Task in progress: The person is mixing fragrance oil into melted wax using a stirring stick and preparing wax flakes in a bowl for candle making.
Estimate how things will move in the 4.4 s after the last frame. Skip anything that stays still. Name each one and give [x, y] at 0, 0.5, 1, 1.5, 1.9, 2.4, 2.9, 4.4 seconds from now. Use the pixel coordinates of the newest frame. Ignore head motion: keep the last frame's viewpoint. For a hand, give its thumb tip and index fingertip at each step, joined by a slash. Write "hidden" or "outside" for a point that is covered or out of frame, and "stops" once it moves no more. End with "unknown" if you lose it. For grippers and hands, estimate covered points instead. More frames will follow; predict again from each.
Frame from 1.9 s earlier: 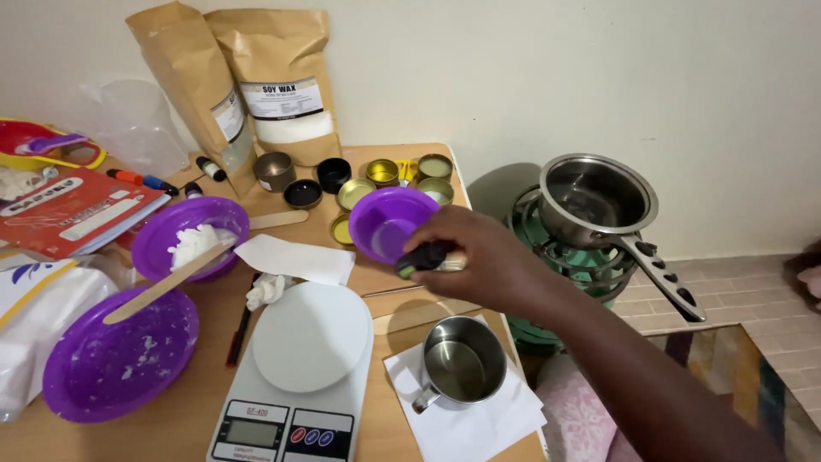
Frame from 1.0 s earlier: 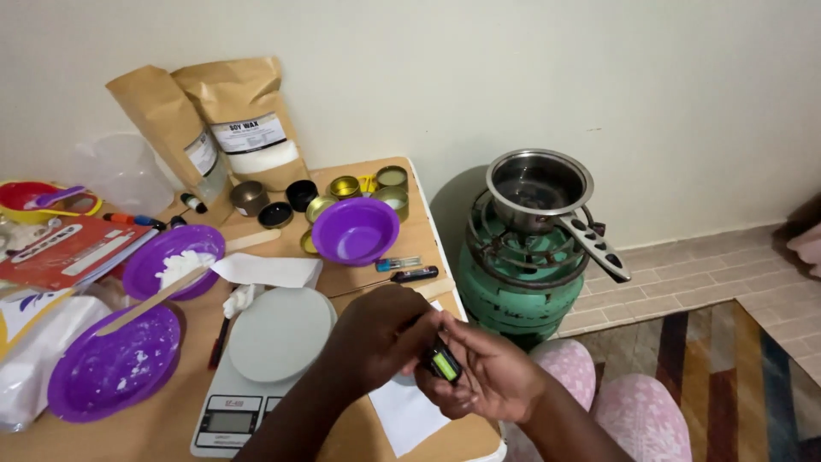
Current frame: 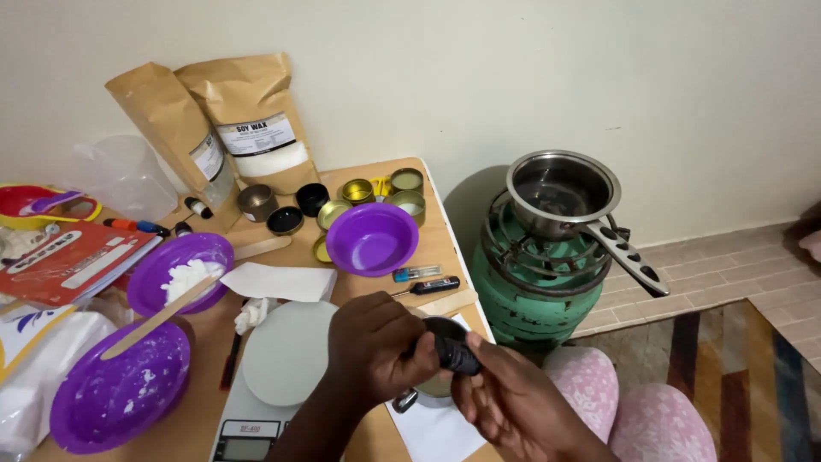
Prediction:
small dark fragrance oil bottle: [455, 355] [457, 340] [501, 315] [481, 325] [477, 327] [475, 331] stops
black bottle cap: [414, 322] [378, 306] [368, 329] [379, 333] [382, 334] stops
left hand: [434, 330]/[417, 342] [376, 278]/[373, 332] [354, 305]/[345, 342] [372, 308]/[347, 344] [375, 308]/[349, 344] [379, 310]/[355, 346] stops
right hand: [477, 328]/[451, 382] [466, 364]/[467, 331] [521, 316]/[507, 300] [492, 324]/[489, 306] [480, 330]/[480, 308] [477, 336]/[480, 312] stops

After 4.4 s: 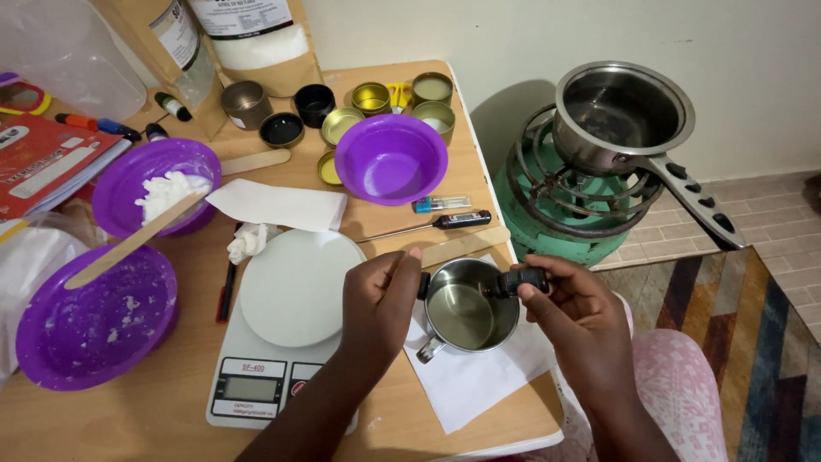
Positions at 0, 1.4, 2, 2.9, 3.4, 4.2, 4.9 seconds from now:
small dark fragrance oil bottle: [520, 281] [501, 324] [497, 290] [492, 307] [441, 267] [379, 244] [392, 250]
black bottle cap: [422, 286] [466, 316] [452, 282] [454, 289] [404, 255] [383, 234] [388, 238]
wooden stirring stick: [458, 246] [458, 246] [458, 246] [458, 246] [458, 246] [450, 241] [630, 289]
left hand: [415, 252]/[386, 296] [483, 342]/[482, 298] [462, 307]/[464, 271] [461, 309]/[467, 277] [412, 280]/[413, 253] [395, 241]/[391, 221] [415, 267]/[414, 276]
right hand: [526, 290]/[528, 260] [525, 307]/[512, 344] [499, 307]/[496, 310] [487, 330]/[497, 286] [556, 246]/[519, 319] [508, 243]/[507, 230] [770, 257]/[754, 269]

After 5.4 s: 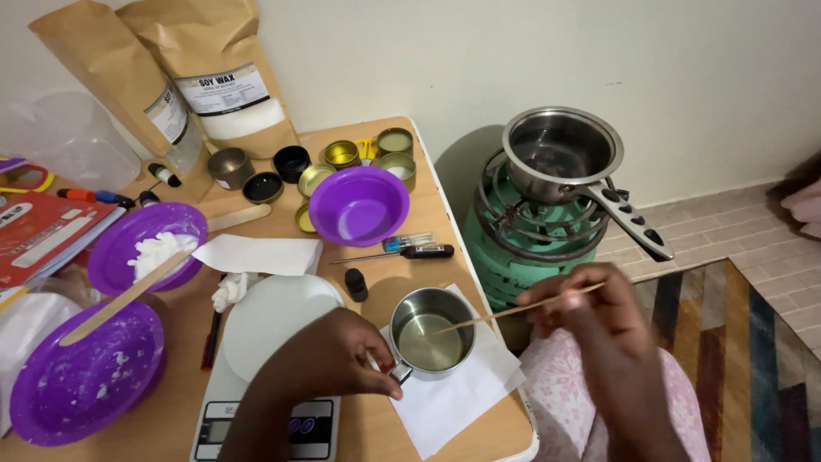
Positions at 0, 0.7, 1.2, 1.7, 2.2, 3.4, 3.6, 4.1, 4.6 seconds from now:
wooden stirring stick: [520, 309] [460, 330] [468, 342] [470, 342] [490, 338] [478, 341] stops
empty purple bowl: [359, 205] [359, 205] [359, 205] [359, 205] [314, 202] stops
gold candle tin with white wax: [396, 171] [396, 171] [396, 171] [396, 171] [396, 171] [396, 171] [396, 171] [405, 170] [423, 244]
black digital probe thermometer: [427, 252] [427, 252] [427, 252] [427, 252] [427, 252] [400, 228] [360, 235] stops
left hand: [400, 395]/[377, 376] [403, 403]/[376, 394] [384, 362]/[375, 361] [321, 212]/[316, 216] [278, 215]/[265, 223] [394, 225]/[393, 224] [392, 211]/[395, 214] [413, 182]/[397, 163] [429, 252]/[421, 202]
right hand: [570, 293]/[565, 295] [478, 330]/[470, 324] [480, 328]/[472, 328] [482, 320]/[474, 327] [477, 332]/[464, 334] [496, 353]/[486, 340] stops

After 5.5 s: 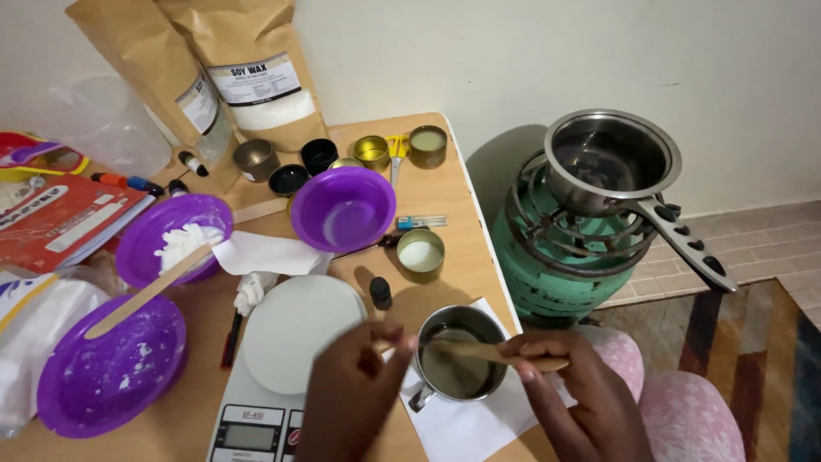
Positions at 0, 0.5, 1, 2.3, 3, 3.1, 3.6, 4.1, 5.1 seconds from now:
wooden stirring stick: [498, 353] [507, 358] [516, 368] [419, 320] [415, 318] [413, 313] [407, 307] [410, 309] [406, 300]
steel cup with handle: [460, 353] [463, 346] [459, 337] [370, 286] [366, 280] [363, 277] stops
white paper napkin: [468, 408] [468, 408] [468, 408] [521, 266] [432, 181] [438, 176] [457, 193] [423, 182] [404, 188]
left hand: [409, 338]/[406, 336] [422, 387]/[428, 411] [408, 360]/[403, 402] [317, 301]/[320, 327] [312, 301]/[320, 334] [310, 301]/[322, 333] [304, 299]/[313, 331] [309, 298]/[305, 338] [308, 296]/[311, 331]
right hand: [531, 368]/[524, 355] [535, 369]/[534, 358] [561, 390]/[557, 375] [549, 278]/[553, 260] [445, 187]/[439, 176] [456, 181]/[456, 164] [477, 200]/[511, 173] [452, 194]/[445, 200] [428, 195]/[398, 195]

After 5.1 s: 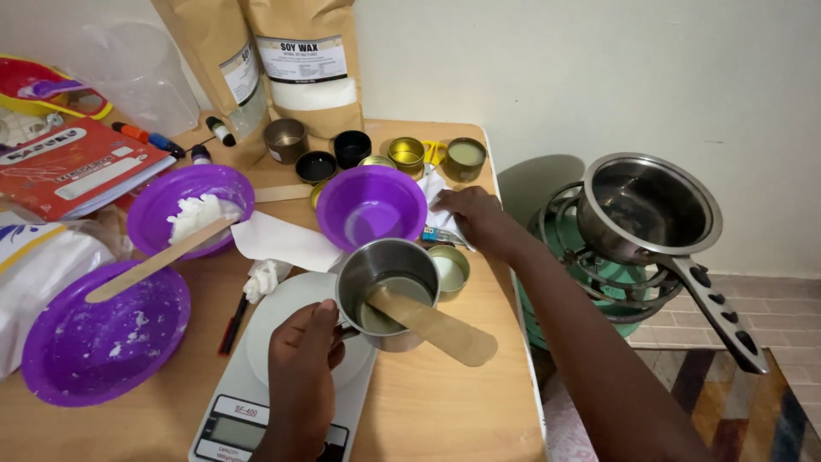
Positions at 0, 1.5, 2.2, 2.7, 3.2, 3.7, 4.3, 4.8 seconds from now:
wooden stirring stick: [431, 325] [459, 282] [484, 323] [491, 339] [535, 366] [557, 376] [557, 393] [564, 392]
steel cup with handle: [387, 291] [416, 268] [448, 285] [456, 294] [452, 291] [446, 292] [448, 299] [448, 303]
gold candle tin with white wax: [448, 272] [462, 345] [462, 358] [465, 372] stops
white paper napkin: [440, 203] [475, 209] stops
left hand: [329, 302]/[327, 340] [362, 278]/[359, 302] [394, 285]/[399, 317] [401, 296]/[400, 339] [402, 297]/[393, 331] [411, 303]/[396, 331] [417, 311]/[393, 344] [421, 316]/[394, 350]
right hand: [460, 212]/[430, 207] [443, 382]/[485, 311] [476, 377]/[510, 323] [505, 382]/[518, 341] [559, 428]/[573, 379] [583, 438]/[589, 391] [589, 461]/[592, 408] [596, 457]/[599, 406]

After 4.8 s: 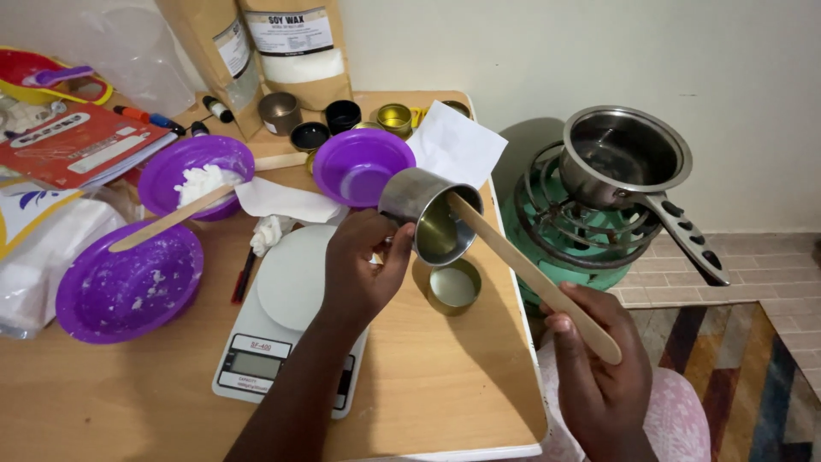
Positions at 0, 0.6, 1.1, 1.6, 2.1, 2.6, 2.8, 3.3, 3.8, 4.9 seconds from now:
wooden stirring stick: [534, 277] [526, 278] [530, 282] [535, 284] [538, 284] [536, 288] [536, 286] [540, 285] [536, 284] [524, 296]
steel cup with handle: [431, 214] [431, 217] [434, 219] [436, 220] [437, 220] [438, 220] [439, 219] [440, 218] [442, 218] [457, 228]
left hand: [409, 227]/[387, 259] [413, 231]/[396, 260] [419, 234]/[395, 264] [424, 238]/[398, 267] [425, 238]/[403, 267] [428, 240]/[407, 266] [431, 241]/[406, 268] [434, 245]/[412, 268] [439, 251]/[408, 275] [454, 269]/[420, 289]
right hand: [561, 322]/[564, 286] [553, 318]/[559, 283] [554, 319]/[561, 286] [559, 320]/[564, 286] [561, 319]/[565, 286] [558, 320]/[553, 286] [555, 317]/[551, 284] [558, 314]/[550, 280] [549, 310]/[541, 276] [518, 311]/[513, 287]

